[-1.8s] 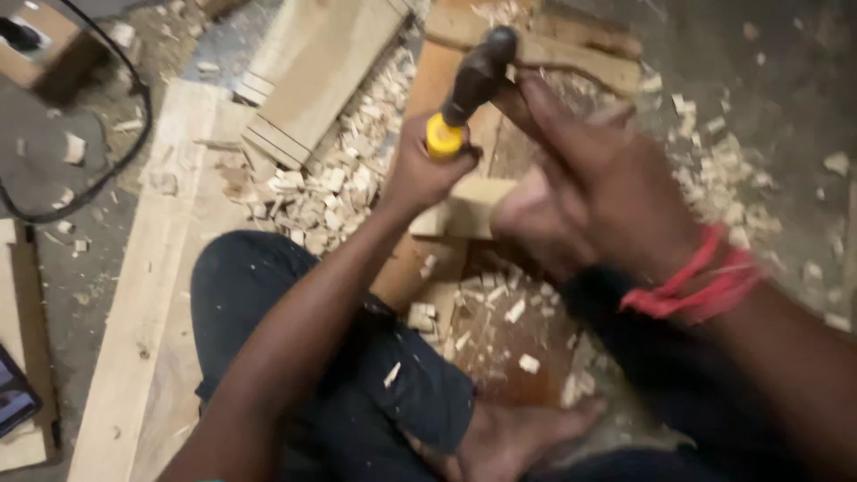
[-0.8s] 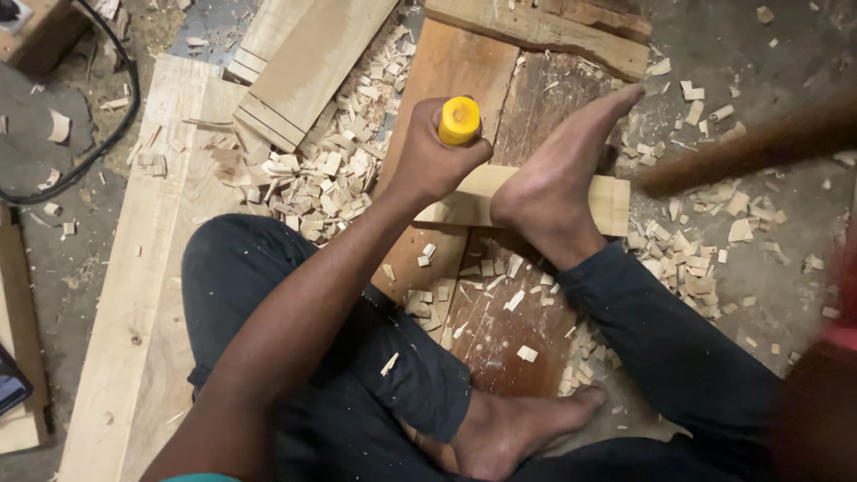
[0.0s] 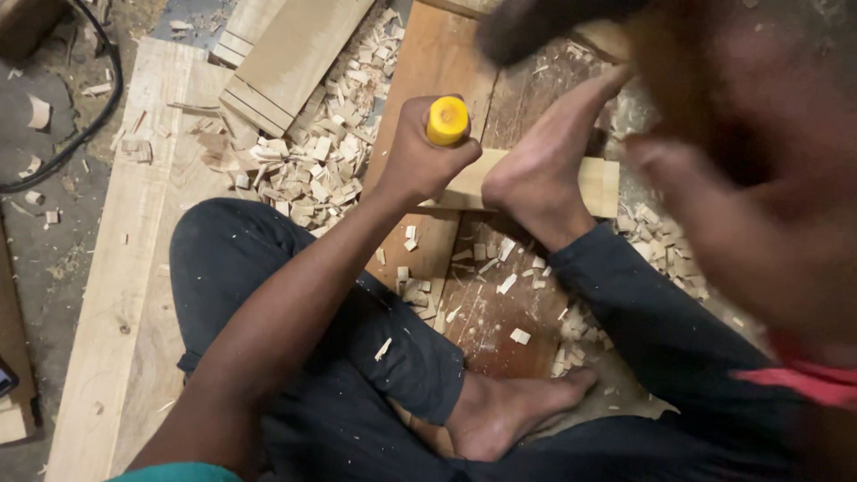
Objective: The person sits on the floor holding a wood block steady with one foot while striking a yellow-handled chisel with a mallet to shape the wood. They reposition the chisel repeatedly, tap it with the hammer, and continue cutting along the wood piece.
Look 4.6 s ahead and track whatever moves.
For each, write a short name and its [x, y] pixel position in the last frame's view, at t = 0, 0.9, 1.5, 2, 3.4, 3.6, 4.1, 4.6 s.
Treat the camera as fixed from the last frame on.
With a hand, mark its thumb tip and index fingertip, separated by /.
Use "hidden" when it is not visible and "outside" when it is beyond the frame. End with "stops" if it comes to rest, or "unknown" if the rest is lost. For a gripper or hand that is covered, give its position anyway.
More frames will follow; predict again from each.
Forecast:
yellow-handled chisel: [447, 123] [433, 138] [395, 174] [402, 105] [447, 100] [449, 104] [428, 97] [446, 127]
ball-peen hammer with wooden handle: [683, 87] [655, 140] [585, 212] [596, 303] outside [559, 70] [615, 164] [525, 140]
left hand: [475, 143]/[460, 144] [462, 155]/[448, 156] [436, 184]/[424, 183] [438, 117]/[426, 118] [472, 121]/[458, 116] [476, 121]/[461, 112] [462, 117]/[450, 120] [475, 138]/[463, 132]
right hand: [547, 136]/[672, 17] [554, 169]/[667, 48] [558, 224]/[578, 203] [572, 316]/[576, 303] [503, 147]/[564, 84] [562, 127]/[571, 103] [588, 198]/[602, 192] [539, 165]/[553, 123]

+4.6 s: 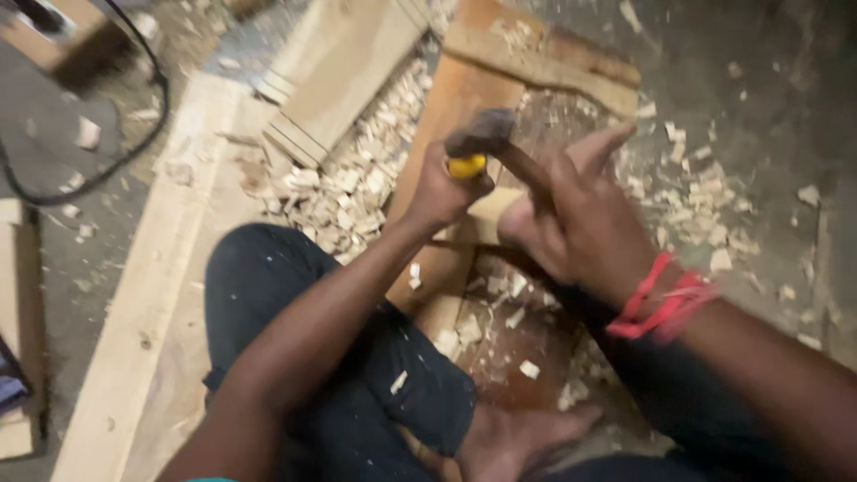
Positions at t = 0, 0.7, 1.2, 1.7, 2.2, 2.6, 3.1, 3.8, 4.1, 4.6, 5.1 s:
yellow-handled chisel: [465, 166] [446, 126] [468, 174] [465, 181] [468, 176] [467, 182] [469, 194] [387, 176] [393, 177] [401, 178] [402, 168]
ball-peen hammer with wooden handle: [538, 182] [574, 216] [734, 169] [544, 201] [546, 203] [800, 241] [705, 266] [606, 244] [563, 199] [528, 191] [489, 137]
left hand: [490, 178]/[480, 172] [479, 141]/[471, 144] [490, 192]/[477, 189] [492, 194]/[478, 190] [487, 200]/[482, 187] [489, 203]/[475, 198] [488, 216]/[473, 205] [370, 150]/[364, 147] [385, 156]/[378, 154] [399, 163]/[392, 160] [401, 151]/[397, 149]
right hand: [550, 206]/[565, 169] [555, 243]/[560, 226] [579, 213]/[669, 157] [552, 254]/[642, 139] [549, 240]/[632, 152] [512, 186]/[602, 130] [553, 234]/[560, 222] [583, 236]/[583, 236] [540, 187]/[540, 185] [498, 178]/[498, 175] [335, 42]/[333, 28]

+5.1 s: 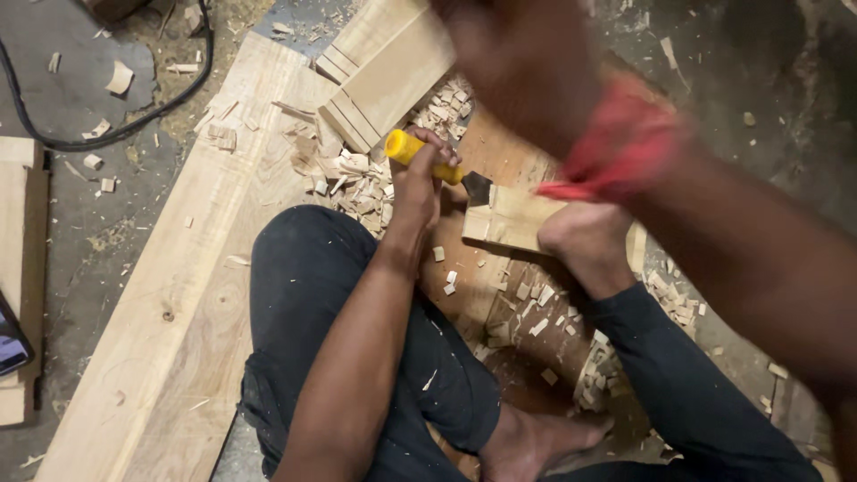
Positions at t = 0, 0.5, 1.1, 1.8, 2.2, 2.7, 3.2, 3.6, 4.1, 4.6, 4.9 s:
yellow-handled chisel: [437, 163] [450, 169] [440, 179] [422, 178] [435, 186] [440, 190] [468, 161] [454, 179] [435, 214] [415, 118] [418, 118]
ball-peen hammer with wooden handle: [557, 151] [524, 100] [471, 80] [488, 144] [487, 117] [515, 156] [543, 438] [509, 432] [514, 424] stops
short pale wood block: [538, 224] [538, 224] [538, 224] [538, 224] [538, 224] [538, 224] [538, 224] [538, 224] [556, 223] [650, 147] [543, 187]
left hand: [438, 146]/[434, 144] [437, 155]/[436, 141] [444, 159]/[440, 159] [423, 167]/[418, 161] [434, 166]/[428, 164] [436, 161]/[432, 162] [488, 178]/[482, 142] [473, 216]/[466, 176] [471, 237]/[489, 219] [446, 125]/[429, 107] [445, 127]/[430, 113]
right hand: [436, 33]/[433, 18] [422, 141]/[400, 109] [417, 92]/[410, 54] [437, 140]/[417, 103] [436, 120]/[425, 78] [461, 156]/[444, 135] [536, 265]/[547, 245] [507, 346]/[513, 331] [548, 205]/[538, 211] [596, 197]/[622, 167] [518, 243]/[541, 193]

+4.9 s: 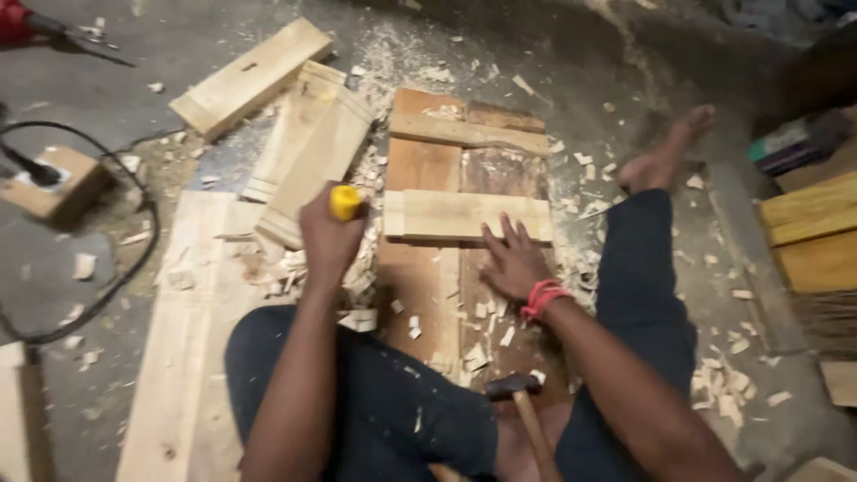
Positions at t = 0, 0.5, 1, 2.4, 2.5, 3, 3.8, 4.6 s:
yellow-handled chisel: [345, 204] [423, 262] [409, 246] [407, 211] [407, 210] [421, 208] [424, 195] [435, 213]
ball-peen hammer with wooden handle: [533, 431] [533, 431] [539, 430] [530, 353] [525, 360] [519, 404] [554, 159] [521, 192]
short pale wood block: [467, 217] [483, 245] stops
left hand: [370, 202]/[354, 196] [436, 258]/[431, 249] [428, 260]/[422, 235] [436, 213]/[427, 217] [437, 212]/[429, 216] [449, 211]/[439, 217] [452, 204]/[444, 209] [462, 217]/[456, 210]
right hand: [481, 273]/[482, 223] [503, 296]/[531, 252] [470, 201]/[517, 129] [472, 212]/[513, 181] [473, 250]/[501, 232] [506, 412]/[500, 385] [534, 197]/[521, 146] [490, 221]/[474, 152]

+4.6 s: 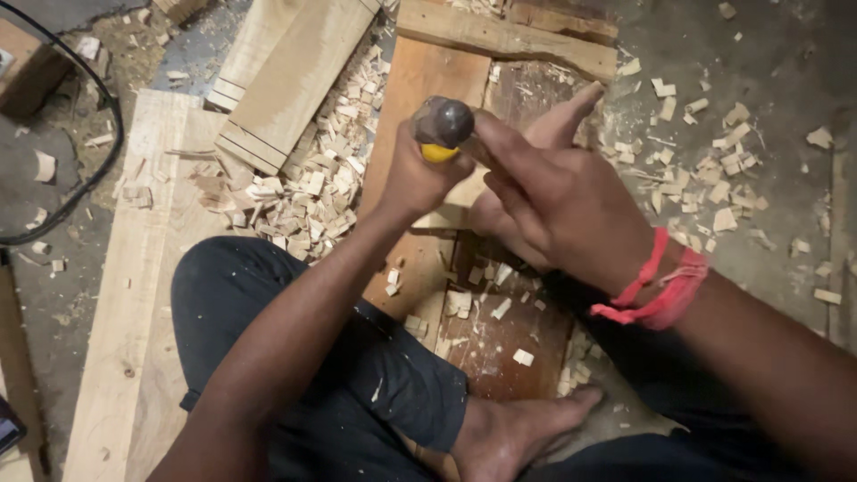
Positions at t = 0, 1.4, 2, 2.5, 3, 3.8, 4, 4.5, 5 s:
yellow-handled chisel: [438, 150] [414, 182] [403, 131] [421, 134] [434, 138] [444, 136] [437, 128] [433, 115] [450, 144]
ball-peen hammer with wooden handle: [498, 163] [522, 213] [600, 248] [585, 223] [505, 126] [700, 77] [530, 112] [585, 173] [682, 108]
left hand: [471, 159]/[464, 148] [445, 196]/[446, 186] [438, 143]/[428, 147] [455, 147]/[443, 151] [465, 146]/[453, 145] [468, 156]/[457, 153] [463, 141]/[455, 139] [463, 130]/[456, 137] [474, 159]/[464, 158]
right hand: [476, 184]/[462, 81] [511, 231]/[521, 211] [575, 259]/[595, 268] [566, 236]/[584, 226] [523, 173]/[584, 73] [474, 122]/[504, 90] [534, 144]/[546, 129] [564, 207]/[580, 207] [504, 167]/[589, 72]

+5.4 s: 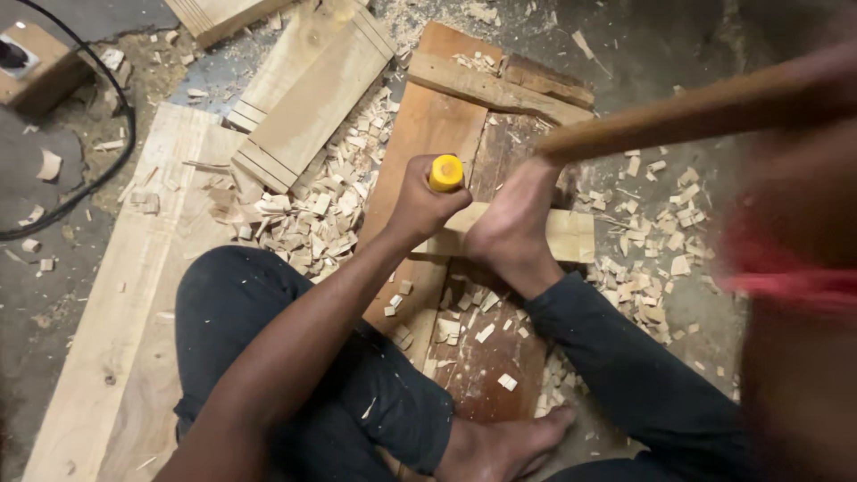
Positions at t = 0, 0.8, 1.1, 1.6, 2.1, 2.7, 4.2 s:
yellow-handled chisel: [446, 175] [441, 160] [440, 182] [438, 201] [443, 205] [436, 218] [383, 210]
ball-peen hammer with wooden handle: [730, 107] [554, 221] [598, 202] [500, 210] [500, 221] [538, 221] [354, 151]
left hand: [465, 193]/[456, 193] [468, 171]/[454, 182] [464, 201]/[454, 202] [457, 221]/[449, 213] [463, 223]/[454, 217] [451, 235]/[442, 218] [375, 188]/[367, 191]
right hand: [473, 196]/[563, 137] [542, 249]/[554, 226] [570, 240]/[590, 216] [518, 247]/[579, 161] [500, 235]/[555, 165] [538, 251]/[543, 229] [387, 180]/[332, 119]

